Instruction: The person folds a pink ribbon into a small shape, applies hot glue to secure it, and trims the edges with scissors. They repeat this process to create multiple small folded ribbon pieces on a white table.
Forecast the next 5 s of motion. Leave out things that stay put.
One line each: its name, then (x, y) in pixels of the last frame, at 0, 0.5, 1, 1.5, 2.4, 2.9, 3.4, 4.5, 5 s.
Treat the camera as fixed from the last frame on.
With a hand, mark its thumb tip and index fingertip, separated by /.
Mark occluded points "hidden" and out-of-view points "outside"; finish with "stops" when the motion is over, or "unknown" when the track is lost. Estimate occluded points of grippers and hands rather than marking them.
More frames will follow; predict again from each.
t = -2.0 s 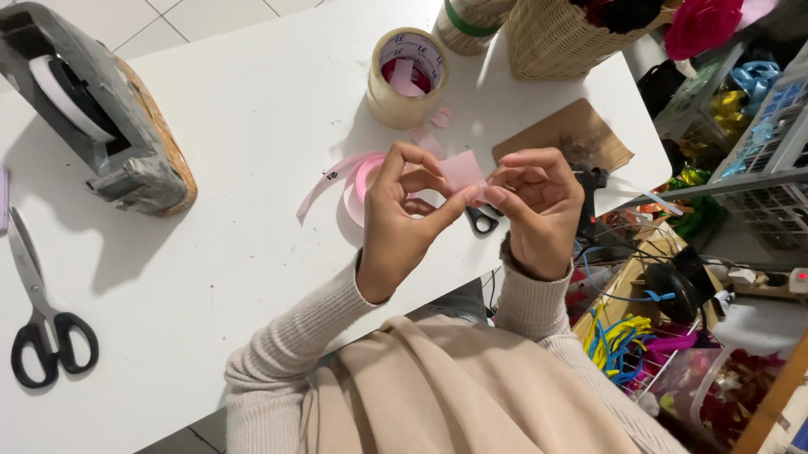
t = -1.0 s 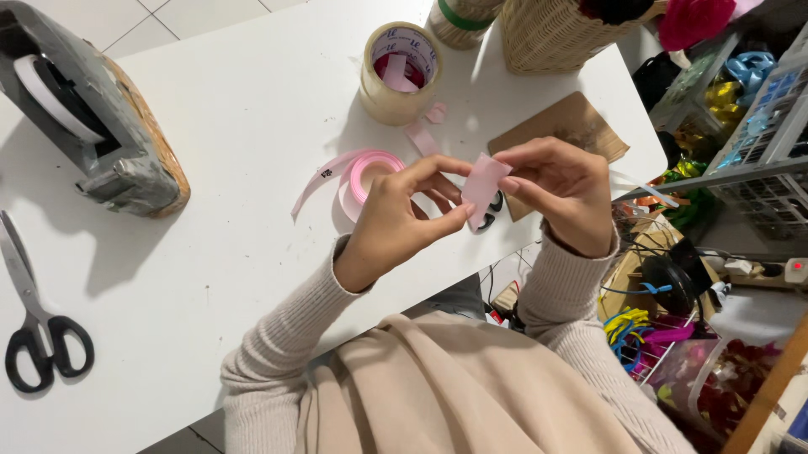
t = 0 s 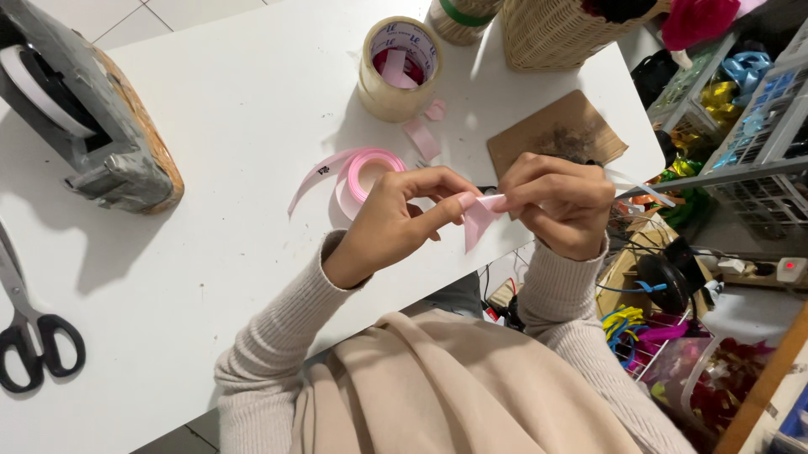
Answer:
small pink ribbon piece: (480, 217) (473, 220) (475, 209) (462, 200) (457, 206) (461, 211) (461, 197) (454, 177) (465, 185)
left hand: (474, 201)/(482, 199) (477, 200)/(480, 194) (472, 198)/(473, 192) (467, 188)/(466, 183) (470, 183)/(467, 176) (463, 192)/(461, 181) (458, 179)/(454, 170) (446, 160)/(434, 162) (452, 168)/(442, 169)
right hand: (510, 200)/(502, 208) (505, 201)/(489, 208) (493, 190)/(496, 171) (494, 179)/(490, 165) (468, 190)/(472, 189) (471, 190)/(476, 189) (524, 157)/(496, 157) (493, 201)/(511, 199) (480, 205)/(492, 199)

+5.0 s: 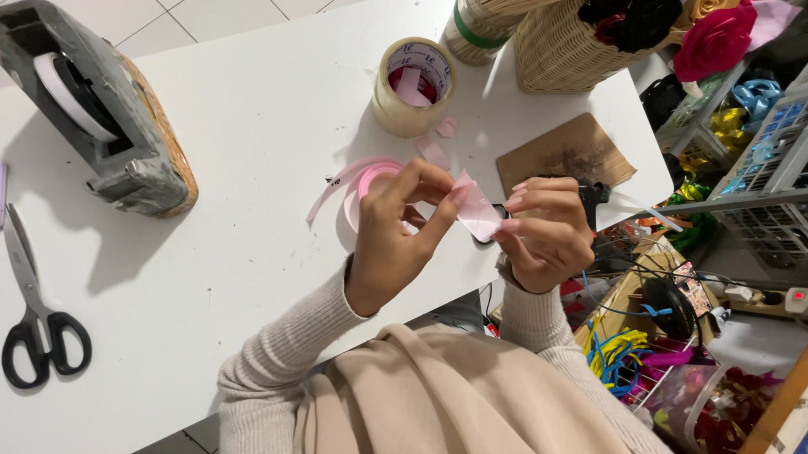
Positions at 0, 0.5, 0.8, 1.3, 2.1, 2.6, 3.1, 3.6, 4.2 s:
small pink ribbon piece: (475, 208) (471, 201) (472, 201) (466, 196) (456, 196) (453, 201) (452, 203) (504, 170) (486, 173)
left hand: (464, 192)/(453, 192) (465, 195)/(454, 198) (468, 202)/(455, 202) (483, 208)/(477, 198) (479, 207)/(470, 199) (479, 210)/(477, 199) (481, 210)/(478, 199) (465, 197)/(454, 134) (480, 213)/(460, 154)
right hand: (489, 228)/(501, 222) (490, 204)/(499, 207) (490, 201)/(502, 204) (487, 199)/(506, 203) (483, 204)/(496, 206) (481, 207)/(492, 207) (488, 207)/(495, 208) (534, 186)/(531, 192) (514, 188)/(514, 184)

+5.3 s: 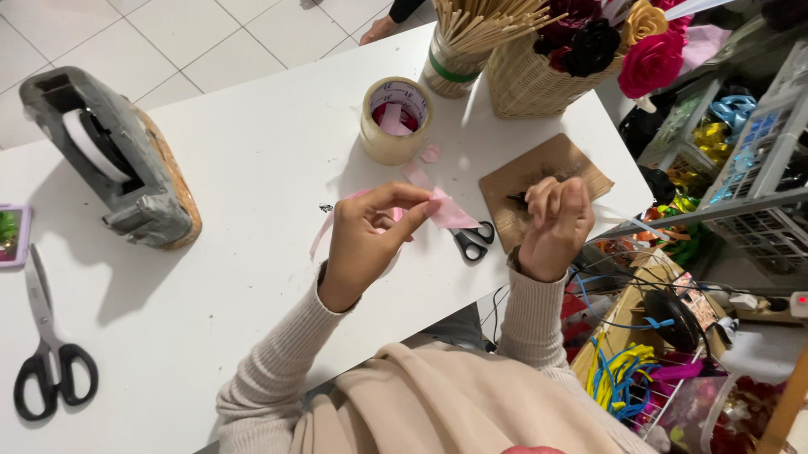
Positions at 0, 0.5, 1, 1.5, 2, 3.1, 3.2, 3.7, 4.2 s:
small pink ribbon piece: (447, 211) (439, 199) (426, 186) (433, 195) (453, 226) (440, 244) (440, 244) (421, 215) (420, 215)
black hot glue gun: (523, 198) (523, 198) (587, 192) (591, 194) (547, 209) (496, 208) (497, 209) (497, 227) (493, 243)
left hand: (434, 208)/(436, 198) (424, 194)/(425, 183) (407, 181)/(410, 171) (422, 189)/(424, 179) (446, 212)/(446, 208) (442, 225)/(439, 228) (441, 225)/(439, 228) (413, 197)/(411, 202) (412, 196)/(408, 202)
right hand: (577, 183)/(553, 216) (577, 218)/(607, 217) (562, 237)/(576, 229) (570, 236)/(588, 224) (535, 274)/(550, 274) (517, 275)/(529, 275) (518, 276)/(530, 276) (521, 280)/(529, 281) (515, 277)/(526, 284)

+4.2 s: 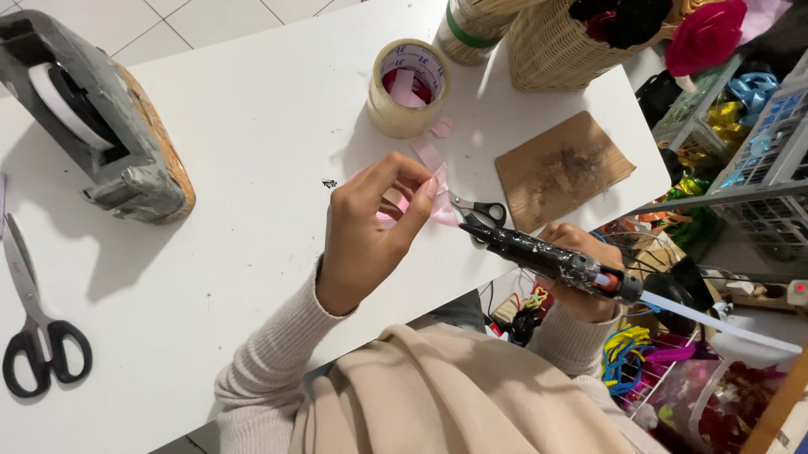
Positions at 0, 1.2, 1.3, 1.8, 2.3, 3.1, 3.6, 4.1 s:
small pink ribbon piece: (443, 204) (440, 198) (443, 197) (447, 201) (468, 226) (488, 214) (475, 185) (467, 171)
black hot glue gun: (553, 261) (597, 191) (597, 180) (573, 165) stops
left hand: (435, 183)/(430, 189) (429, 179)/(427, 184) (433, 179)/(431, 183) (436, 179)/(434, 183) (464, 202)/(466, 202) (482, 221)/(478, 200) (474, 201)/(463, 182) (470, 187)/(460, 169)
right hand: (538, 271)/(549, 277) (589, 207)/(600, 220) (600, 196)/(609, 212) (581, 175)/(591, 176) (514, 236)/(526, 231) (493, 229)/(496, 229) (484, 197)/(490, 196) (474, 184)/(487, 184)

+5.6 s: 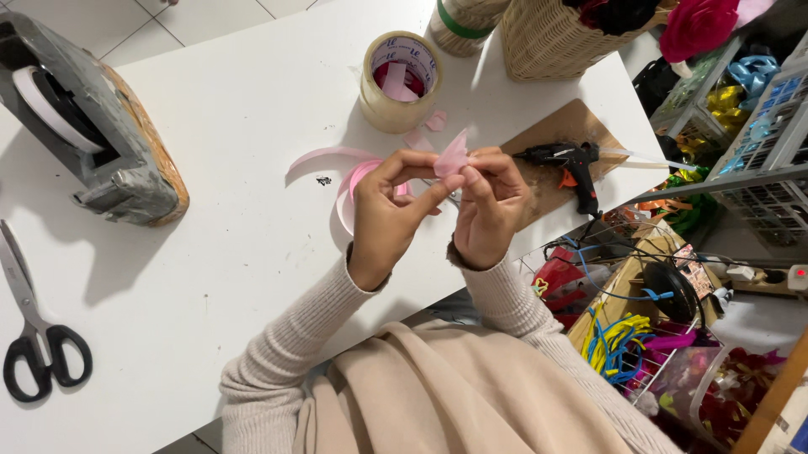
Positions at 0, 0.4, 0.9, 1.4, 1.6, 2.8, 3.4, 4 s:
small pink ribbon piece: (452, 156) (446, 163) (449, 167) (451, 173) (453, 175) (448, 180) (467, 152) (471, 94)
left hand: (460, 181)/(446, 162) (442, 183)/(438, 164) (451, 191)/(450, 170) (454, 192)/(455, 172) (457, 195)/(457, 176) (455, 197)/(455, 179) (444, 186)/(417, 131) (426, 153)/(434, 176)
right hand: (470, 166)/(469, 163) (480, 156)/(473, 143) (463, 161)/(471, 156) (462, 166)/(464, 168) (466, 165)/(461, 170) (471, 181)/(472, 171) (482, 155)/(476, 153) (482, 110)/(477, 101)

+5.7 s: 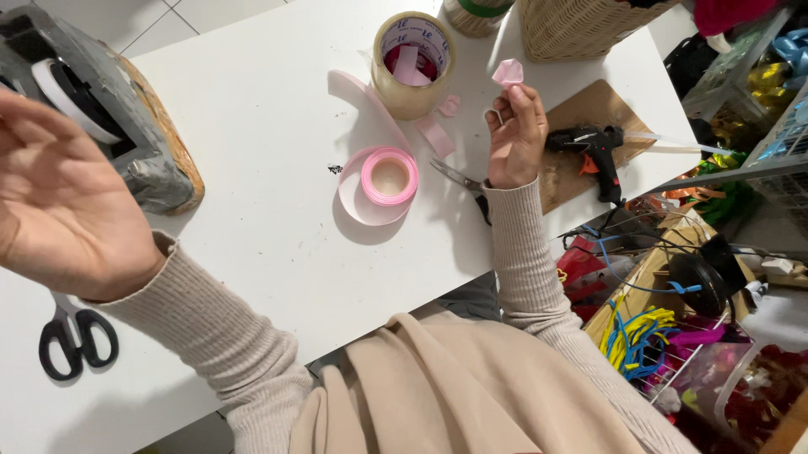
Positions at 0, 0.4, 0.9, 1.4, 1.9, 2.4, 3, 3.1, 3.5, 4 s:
small pink ribbon piece: (508, 73) (506, 74) (500, 76) (490, 79) (490, 81) (485, 83) stops
left hand: outside (218, 114)/(215, 132) (234, 434)/(318, 273) outside/(363, 342) (239, 398)/(441, 292) (224, 429)/(415, 319) (319, 148)/(351, 138) (323, 148)/(354, 137) (373, 155)/(349, 113) (340, 123)/(358, 103)
right hand: (513, 91)/(515, 92) (512, 91)/(515, 91) (505, 92)/(506, 93) (496, 96)/(496, 100) (496, 99)/(498, 101) (492, 99)/(494, 103) (489, 99)/(490, 104) (487, 99)/(487, 104) (486, 98)/(486, 102) (492, 100)/(489, 97)

